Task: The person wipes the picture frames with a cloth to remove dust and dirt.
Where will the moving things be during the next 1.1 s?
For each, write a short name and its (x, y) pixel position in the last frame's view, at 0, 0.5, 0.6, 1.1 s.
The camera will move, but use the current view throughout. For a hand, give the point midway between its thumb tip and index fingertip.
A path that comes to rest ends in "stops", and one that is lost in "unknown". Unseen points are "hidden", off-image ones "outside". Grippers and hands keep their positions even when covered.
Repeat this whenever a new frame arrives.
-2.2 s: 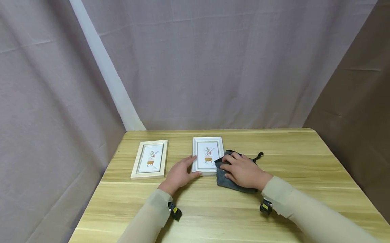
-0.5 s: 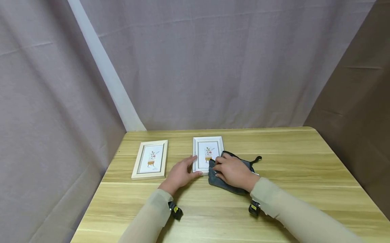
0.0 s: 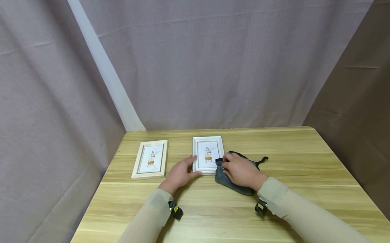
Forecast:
dark gray cloth with blue trim: (235, 175) (234, 175) (234, 174) (229, 162)
right hand: (229, 170) (228, 165) (228, 164) (226, 154)

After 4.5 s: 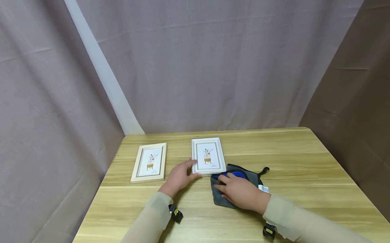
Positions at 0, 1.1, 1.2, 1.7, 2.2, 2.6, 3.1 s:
dark gray cloth with blue trim: (236, 187) (217, 208) (217, 207) stops
left hand: (206, 166) (206, 166) (206, 166) (206, 165) (208, 171) (212, 189) (214, 193)
right hand: (223, 190) (209, 197) (212, 189) (228, 160) (228, 155) stops

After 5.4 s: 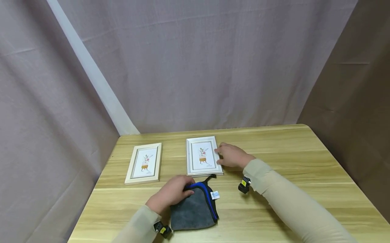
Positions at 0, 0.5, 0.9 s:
dark gray cloth with blue trim: (194, 207) (189, 200) (183, 189)
left hand: (201, 188) (196, 182) (188, 172)

